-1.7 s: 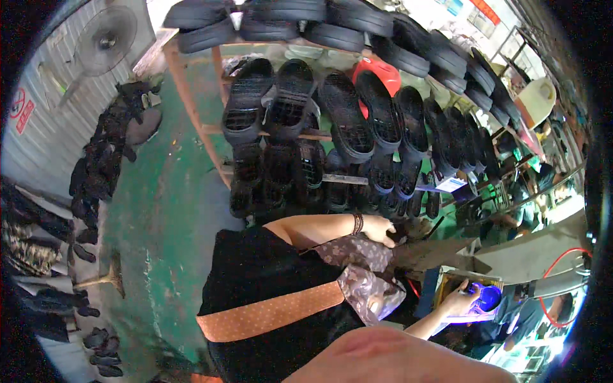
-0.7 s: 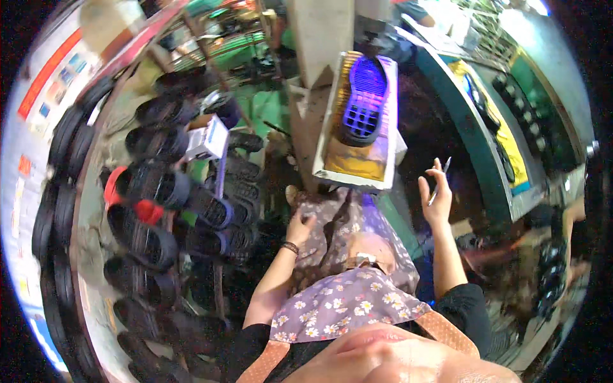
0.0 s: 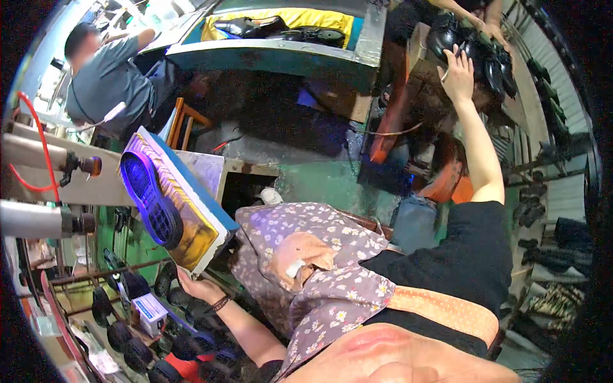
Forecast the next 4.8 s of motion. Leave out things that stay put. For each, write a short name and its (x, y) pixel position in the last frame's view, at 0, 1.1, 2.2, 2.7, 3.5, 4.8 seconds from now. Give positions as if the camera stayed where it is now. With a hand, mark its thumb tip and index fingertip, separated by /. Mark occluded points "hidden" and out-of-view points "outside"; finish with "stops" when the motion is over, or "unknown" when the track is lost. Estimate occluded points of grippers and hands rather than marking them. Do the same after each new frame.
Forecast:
black rubber sole: (151, 199) (151, 199) (165, 210) (139, 272) (186, 329) (232, 282)
black leather shoe upper on last: (443, 36) (228, 244) (299, 188) (261, 220) (240, 280) (285, 276)
marking pen: (460, 51) hidden hidden hidden hidden (244, 261)
left hand: (178, 267)/(178, 258) (215, 297)/(196, 280) (144, 197)/(137, 207) (116, 276)/(118, 255) (228, 341)/(197, 318) (267, 310)/(241, 270)
right hand: (442, 66)/(447, 49) (219, 297)/(198, 279) (320, 252)/(283, 254) (276, 304)/(248, 257) (280, 331)/(241, 297) (251, 296)/(213, 268)

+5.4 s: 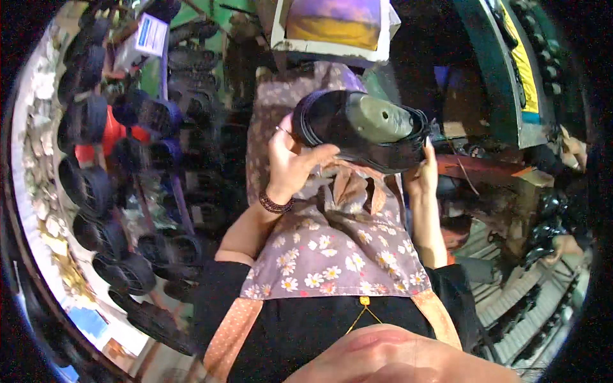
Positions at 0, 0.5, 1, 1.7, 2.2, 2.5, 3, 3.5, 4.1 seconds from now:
black rubber sole: (305, 120) (345, 160) (346, 162) outside (319, 1) outside stops
black leather shoe upper on last: (369, 132) (344, 192) (344, 190) outside outside outside stops
marking pen: hidden hidden (433, 175) (419, 66) outside outside (399, 15) (389, 15) (404, 11)
left hand: (337, 151)/(318, 112) (298, 231)/(295, 149) (299, 227)/(271, 154) outside outside outside (287, 2)/outside outside outside
right hand: (426, 138)/(414, 133) (406, 186)/(420, 160) (410, 176)/(426, 145) outside outside outside (342, 13)/(383, 9) (332, 19)/(371, 8) outside/(388, 3)

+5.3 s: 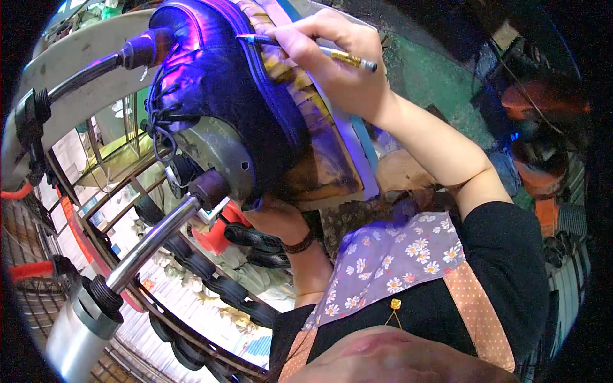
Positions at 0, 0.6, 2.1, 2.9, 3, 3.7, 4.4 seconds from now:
black rubber sole: (268, 91) (242, 72) (251, 108) (251, 108) (251, 108) (219, 58) (198, 99)
black leather shoe upper on last: (216, 101) (228, 109) (211, 115) (191, 126) (189, 121) (186, 88) hidden
marking pen: (311, 52) (349, 87) hidden (230, 142) (224, 159) (220, 134) hidden
padded yellow swivel platform: (302, 110) (288, 101) (270, 72) stops
left hand: (255, 191)/(243, 185) (290, 162)/(313, 132) (313, 161)/(331, 91) (254, 173)/(214, 167) (244, 185)/(218, 165) (232, 172)/(233, 125) (297, 128)/(212, 168)
right hand: (284, 41)/(282, 44) (319, 91)/(320, 78) outside/(324, 4) (230, 177)/(208, 140) (227, 195)/(200, 159) (215, 176)/(202, 141) unknown

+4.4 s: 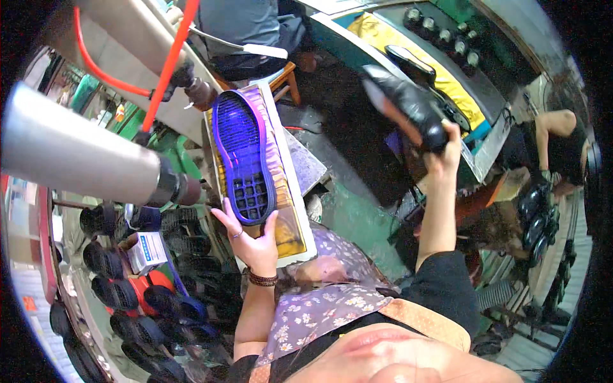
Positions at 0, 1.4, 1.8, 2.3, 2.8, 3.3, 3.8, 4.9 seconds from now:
black rubber sole: (244, 158) (247, 171) (247, 171) (247, 171) (247, 171) (247, 171) (258, 181) (223, 344)
black leather shoe upper on last: (407, 107) (395, 72) (395, 72) (395, 72) (395, 72) hidden hidden hidden
black leather shoe upper on last: hidden hidden hidden (512, 174) (479, 192) (301, 249) (323, 237) (288, 203)
marking pen: hidden hidden hidden hidden (515, 226) (450, 241) (367, 252) hidden
left hand: (275, 212)/(211, 210) (273, 212)/(250, 206) (258, 217)/(243, 208) (231, 224)/(219, 215) (362, 243)/(351, 223) (276, 251)/(297, 225) (256, 197)/(239, 178) (222, 353)/(215, 355)
right hand: (445, 120)/(438, 116) (465, 127)/(469, 121) (517, 187)/(531, 186) (497, 188)/(509, 176) (502, 207)/(512, 191) (329, 294)/(321, 236) (341, 267)/(330, 230) (301, 212)/(298, 189)

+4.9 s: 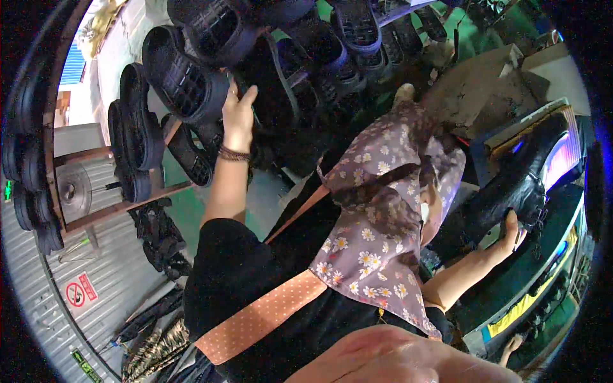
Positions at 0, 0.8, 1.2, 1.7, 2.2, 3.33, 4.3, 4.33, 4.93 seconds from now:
black leather shoe upper on last: (508, 187) (509, 195) (513, 215) (461, 190) (482, 209) (449, 184) (450, 186) (449, 187) (457, 188)
black rubber sole: hidden (249, 138) (402, 114) (490, 115) (315, 116) hidden hidden hidden hidden
black rubber sole: hidden hidden hidden hidden hidden hidden (326, 72) (340, 78) (463, 99)
marking pen: hidden hidden hidden (437, 266) hidden (439, 243) (443, 255) (443, 256) (433, 270)
left hand: (253, 84)/(240, 73) (219, 112)/(238, 107) (384, 71)/(403, 76) (456, 145)/(468, 121) (280, 81)/(314, 83) (274, 18)/(259, 24) (301, 33)/(320, 30) (313, 39)/(333, 37) (419, 114)/(432, 102)
right hand: (512, 212)/(521, 203) (516, 212)/(522, 210) (491, 258)/(507, 234) (402, 245)/(450, 230) (434, 254)/(462, 232) (422, 225)/(443, 210) (421, 238)/(446, 215) (419, 239)/(445, 215) (409, 244)/(458, 224)

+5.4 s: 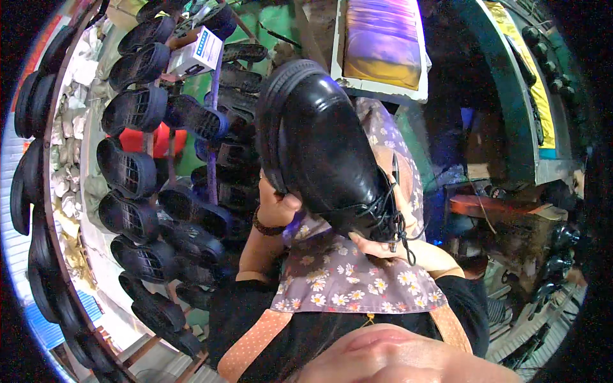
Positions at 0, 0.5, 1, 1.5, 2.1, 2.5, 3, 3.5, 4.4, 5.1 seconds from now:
black leather shoe upper on last: (340, 158) (337, 168) (398, 187) (414, 152) (375, 217) (379, 217) (402, 16) outside outside outside
black rubber sole: (271, 129) (305, 106) (373, 136) (362, 145) (376, 186) (379, 187) (399, 75) (387, 49) (387, 49) (377, 29)
marking pen: (394, 230) (411, 232) (454, 154) hidden hidden hidden hidden (420, 54) (451, 34) (438, 43)
padded yellow swivel platform: (381, 46) (381, 46) (381, 46) (381, 46) (381, 46) (381, 46) (381, 46) (381, 55) (373, 62) (352, 74)
left hand: (296, 199)/(286, 143) (318, 185)/(297, 126) (363, 205)/(364, 132) (347, 177)/(359, 136) (331, 240)/(333, 164) (337, 244)/(319, 168) (391, 41)/(390, 59) (338, 9)/(332, 18) (302, 39)/(298, 36) (266, 40)/(275, 45)
right hand: (353, 243)/(368, 172) (368, 240)/(384, 171) (411, 181)/(419, 108) (475, 167)/(467, 156) (432, 215)/(446, 194) (437, 206)/(454, 179) outside (386, 56)/(411, 21) (453, 21)/(441, 15) (442, 32)/(427, 30)

